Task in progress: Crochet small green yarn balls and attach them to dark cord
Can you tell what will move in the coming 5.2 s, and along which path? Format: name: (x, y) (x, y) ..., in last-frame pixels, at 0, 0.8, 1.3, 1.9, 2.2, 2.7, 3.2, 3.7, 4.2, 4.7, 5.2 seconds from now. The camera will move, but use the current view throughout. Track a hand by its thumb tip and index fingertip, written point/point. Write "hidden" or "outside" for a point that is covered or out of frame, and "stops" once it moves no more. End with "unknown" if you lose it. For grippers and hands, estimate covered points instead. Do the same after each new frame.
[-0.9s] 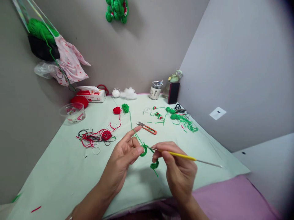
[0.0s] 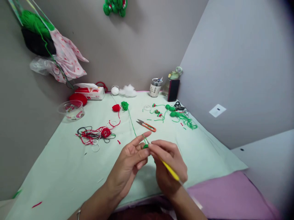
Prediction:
yellow-handled crochet hook: (171, 170) (179, 153) (180, 144) (178, 147) (177, 148) (171, 147) (176, 150) (184, 152) (179, 146) (170, 148) (138, 152)
small green crochet piece: (146, 147) (150, 155) (146, 153) (148, 154) (145, 153) (144, 149) (146, 153) (146, 157) (141, 160) (146, 160) (125, 147)
left hand: (152, 147)/(150, 131) (152, 147)/(151, 135) (149, 144)/(147, 131) (149, 147)/(147, 132) (147, 145)/(147, 132) (150, 149)/(144, 129) (149, 151)/(147, 132) (148, 146)/(149, 137) (147, 147)/(147, 134) (148, 148)/(147, 147) (128, 136)/(129, 132)
right hand: (155, 151)/(149, 147) (158, 148)/(152, 146) (170, 142)/(163, 142) (163, 143)/(157, 143) (161, 143)/(155, 143) (157, 145)/(151, 142) (163, 145)/(156, 146) (162, 148)/(156, 145) (164, 144)/(159, 144) (157, 146)/(151, 146) (147, 123)/(149, 123)

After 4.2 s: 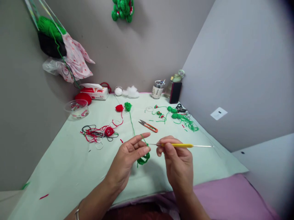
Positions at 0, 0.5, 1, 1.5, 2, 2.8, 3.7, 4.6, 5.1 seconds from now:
yellow-handled crochet hook: (181, 145) (172, 147) (141, 150) (140, 154) (142, 157) (144, 147) (143, 146) (150, 138) (149, 138)
small green crochet piece: (144, 157) (149, 157) (129, 145) (132, 149) (134, 149) (133, 145) (130, 148) (130, 152) (129, 148)
orange thread snips: (148, 126) (148, 126) (147, 122) (146, 122) (141, 131) stops
left hand: (150, 145)/(150, 133) (151, 146)/(150, 145) (133, 134)/(133, 131) (136, 138)/(135, 126) (139, 139)/(139, 129) (133, 132)/(134, 126) (135, 138)/(134, 138) (139, 143)/(140, 141) (139, 144)/(140, 146)
right hand: (166, 143)/(161, 143) (159, 145)/(154, 145) (149, 124)/(151, 124) (149, 123)/(146, 123) (140, 135)/(139, 129) (136, 143)/(137, 148) (138, 144)/(139, 143) (141, 140)/(144, 146) (140, 138)/(146, 145)

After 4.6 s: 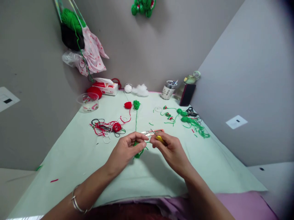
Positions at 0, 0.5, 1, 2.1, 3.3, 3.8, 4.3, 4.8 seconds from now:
yellow-handled crochet hook: (160, 139) (159, 139) (154, 139) (148, 145) stops
small green crochet piece: (138, 150) (137, 146) (137, 148) (132, 135) (136, 139) (137, 142) (143, 141) (141, 135)
orange thread snips: (153, 132) (153, 132) (153, 132) (150, 132) (143, 133) (147, 129) (152, 128) (152, 128)
left hand: (148, 142)/(148, 140) (148, 143)/(148, 145) (143, 150)/(142, 151) (135, 128)/(134, 124) (139, 131)/(137, 127) (141, 133)/(140, 130) (140, 134)/(138, 128) (139, 132)/(136, 127)
right hand: (150, 139)/(152, 146) (150, 138)/(155, 146) (147, 138)/(150, 149) (154, 130)/(146, 126) (144, 135)/(146, 142) (148, 129)/(144, 134) (144, 137)/(142, 137) (144, 134)/(144, 138)

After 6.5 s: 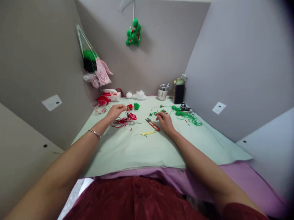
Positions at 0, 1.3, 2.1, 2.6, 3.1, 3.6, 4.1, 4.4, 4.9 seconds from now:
dark cord: (126, 118) (127, 123) (127, 124) (140, 125) (144, 111) (151, 106) (126, 115) (128, 115) (141, 110)
tangled red and white yarn: (127, 119) (131, 121) (123, 122) (124, 122) (127, 123) (113, 121) (118, 123) (117, 124) (113, 122)
left hand: (128, 107)/(128, 110) (134, 119)/(133, 121) (139, 124)/(138, 125) (139, 126)/(139, 127) (120, 116)/(120, 118) (107, 109)/(106, 111) (123, 115)/(122, 116) (124, 120)/(124, 117) (113, 113)/(113, 115)
right hand: (158, 116)/(155, 117) (148, 122)/(146, 122) (148, 120)/(146, 121) (144, 122)/(144, 124) (172, 104)/(174, 105) (198, 99)/(199, 103) (129, 119)/(129, 116) (126, 114)/(129, 117) (150, 105)/(148, 104)

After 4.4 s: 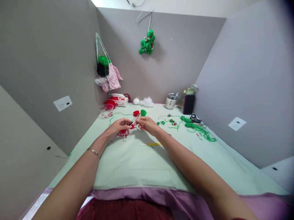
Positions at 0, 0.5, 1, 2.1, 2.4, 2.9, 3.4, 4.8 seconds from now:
dark cord: (135, 121) (149, 117) (160, 116) (146, 124) (167, 128) (168, 130) (172, 130) (144, 122)
tangled red and white yarn: (124, 131) (120, 127) (112, 128) (111, 128) (107, 128) (103, 129) (96, 125) (98, 127)
left hand: (132, 126)/(131, 123) (121, 118)/(120, 119) (112, 114)/(112, 116) (110, 115)/(109, 113) (103, 116)/(103, 114) (139, 128)/(141, 117) (112, 123)/(112, 120) (120, 106)/(122, 111)
right hand: (134, 121)/(136, 123) (161, 113)/(158, 112) (203, 108)/(200, 111) (147, 113)/(149, 114) (185, 107)/(189, 112) (150, 119)/(150, 121) (220, 99)/(218, 105) (158, 126)/(158, 127)

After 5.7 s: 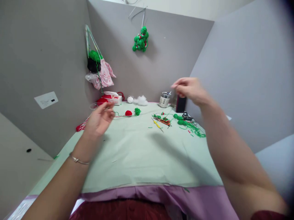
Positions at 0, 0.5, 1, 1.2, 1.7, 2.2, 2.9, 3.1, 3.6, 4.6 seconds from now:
dark cord: (142, 110) (128, 112) (129, 115) (127, 128) (131, 129) (126, 133) (124, 133) (124, 132) (128, 132) (125, 131)
left hand: (107, 104)/(109, 104) (111, 121)/(110, 125) (100, 131)/(96, 132) (109, 125)/(106, 126) (132, 122)/(130, 128) (118, 125)/(119, 120) (129, 130)/(129, 132) (133, 121)/(133, 122) (128, 133)/(127, 133) (142, 130)/(140, 132)
right hand: (172, 89)/(173, 89) (165, 91)/(167, 90) (193, 72)/(194, 73) (181, 84)/(179, 85) (149, 121)/(151, 123) (161, 115)/(162, 118) (145, 124)/(145, 127) (145, 123)/(145, 127) (143, 125)/(143, 128) (144, 123)/(146, 127)

